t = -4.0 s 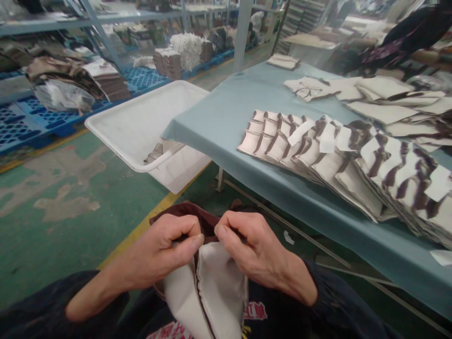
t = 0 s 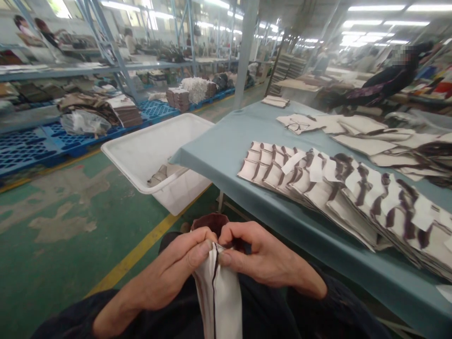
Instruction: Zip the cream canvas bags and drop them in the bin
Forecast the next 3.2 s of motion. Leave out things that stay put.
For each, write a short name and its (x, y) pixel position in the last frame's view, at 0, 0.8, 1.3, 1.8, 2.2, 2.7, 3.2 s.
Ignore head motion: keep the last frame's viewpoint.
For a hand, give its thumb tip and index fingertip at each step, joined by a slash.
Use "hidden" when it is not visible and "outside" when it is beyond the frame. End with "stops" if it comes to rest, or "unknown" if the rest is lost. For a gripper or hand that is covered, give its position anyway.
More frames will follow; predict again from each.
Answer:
cream canvas bag with brown trim: (218, 284) (216, 288) (223, 295) (226, 296) (223, 296) (217, 292) (214, 278)
left hand: (210, 244)/(205, 266) (214, 247)/(198, 271) (218, 250)/(197, 273) (226, 257)/(212, 269) (212, 259)/(206, 275) (205, 251)/(206, 262) (207, 234)/(204, 246)
right hand: (214, 259)/(227, 259) (217, 256)/(227, 260) (217, 259)/(231, 264) (220, 248)/(233, 258) (216, 269)/(226, 265) (212, 252)/(219, 258) (216, 236)/(211, 227)

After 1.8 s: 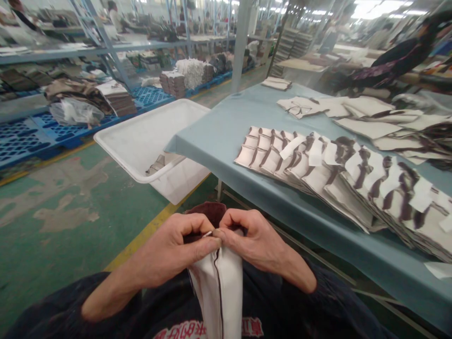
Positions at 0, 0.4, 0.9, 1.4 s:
cream canvas bag with brown trim: (218, 276) (214, 276) (209, 273) (206, 260)
left hand: (217, 240)/(204, 252) (204, 242)/(197, 257) (197, 235)/(198, 245) (199, 219)/(197, 230)
right hand: (212, 232)/(226, 241) (207, 252)/(218, 248) (205, 236)/(211, 241) (208, 221)/(204, 212)

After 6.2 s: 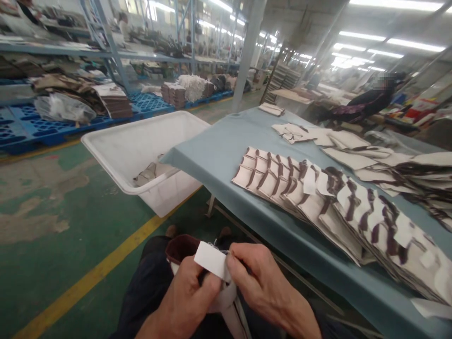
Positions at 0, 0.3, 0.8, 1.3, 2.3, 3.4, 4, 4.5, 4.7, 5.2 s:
cream canvas bag with brown trim: (205, 281) (200, 283) (195, 293) (196, 297) (200, 308) (197, 291) (201, 298) (202, 297) (202, 295) (200, 292)
white fabric strip: (219, 271) (220, 282) (214, 298) (214, 302) (216, 301) (233, 323) (229, 311) (229, 309) (225, 307) (221, 305)
left hand: (218, 266)/(219, 279) (218, 283)/(225, 298) (217, 307)/(218, 326) (211, 294)/(209, 313) (197, 289)/(204, 296) (195, 263)/(195, 277) (210, 273)/(203, 301) (214, 268)/(199, 294) (214, 267)/(196, 292) (208, 266)/(193, 292)
right hand: (227, 262)/(238, 281) (216, 269)/(235, 289) (214, 285)/(204, 282) (205, 278)/(203, 278) (213, 282)/(204, 273) (212, 295)/(223, 314) (219, 280)/(230, 303) (216, 275)/(226, 291) (213, 271)/(222, 287) (210, 269)/(216, 281)

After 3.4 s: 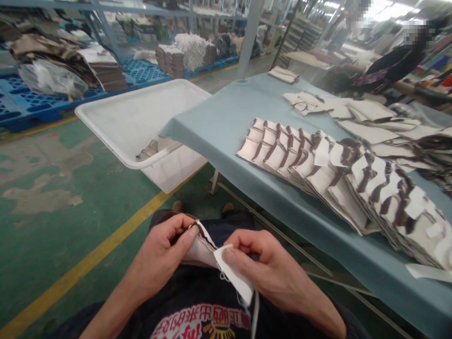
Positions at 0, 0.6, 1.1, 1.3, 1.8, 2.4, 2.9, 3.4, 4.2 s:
cream canvas bag with brown trim: (201, 250) (205, 255) (207, 255) (207, 253) (205, 251) (208, 256) (209, 255) (208, 255) (205, 259)
white fabric strip: (237, 275) (233, 266) (232, 265) (229, 264) (224, 262) (225, 270) (223, 264) (226, 261) (225, 269)
left hand: (199, 226)/(199, 239) (214, 234)/(207, 258) (218, 230)/(203, 252) (217, 229)/(200, 251) (211, 228)/(197, 251) (204, 246)/(208, 249) (206, 243)/(205, 250) (204, 245)/(204, 254) (201, 251)/(213, 259)
right hand: (216, 252)/(227, 269) (223, 241)/(233, 260) (220, 237)/(230, 250) (217, 234)/(225, 247) (214, 232)/(220, 243) (208, 233)/(218, 244) (212, 241)/(218, 249) (207, 240)/(217, 247) (202, 252)/(219, 253)

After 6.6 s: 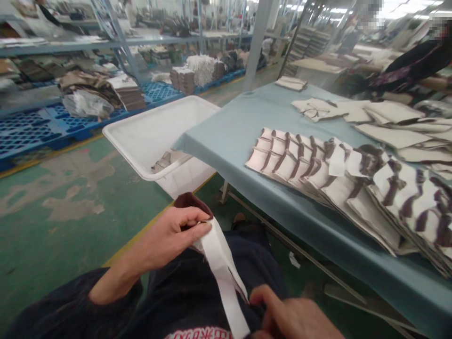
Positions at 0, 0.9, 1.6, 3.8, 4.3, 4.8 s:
cream canvas bag with brown trim: (208, 240) (232, 284) (226, 281) (216, 250) (148, 91) hidden
white fabric strip: (225, 275) (223, 308) (221, 303) (204, 269) hidden hidden
left hand: (211, 225)/(211, 236) (212, 257)/(210, 271) (216, 262)/(223, 273) (206, 248)/(184, 268) (126, 45)/(121, 62) (241, 150)/(234, 151)
right hand: (258, 326)/(251, 309) (205, 278)/(241, 274) (224, 262)/(243, 281) (251, 227)/(248, 241) unknown

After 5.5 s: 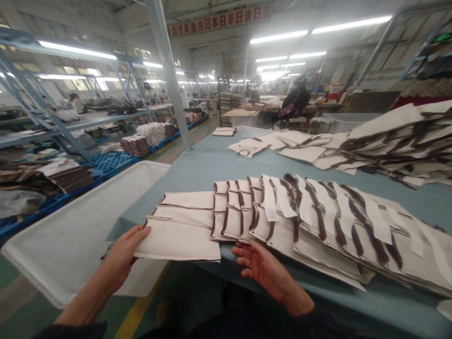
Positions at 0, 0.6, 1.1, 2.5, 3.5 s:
cream canvas bag with brown trim: (180, 227) outside outside outside outside
left hand: (160, 226)/(154, 232) outside outside outside outside
right hand: (245, 238)/(237, 248) outside outside outside outside

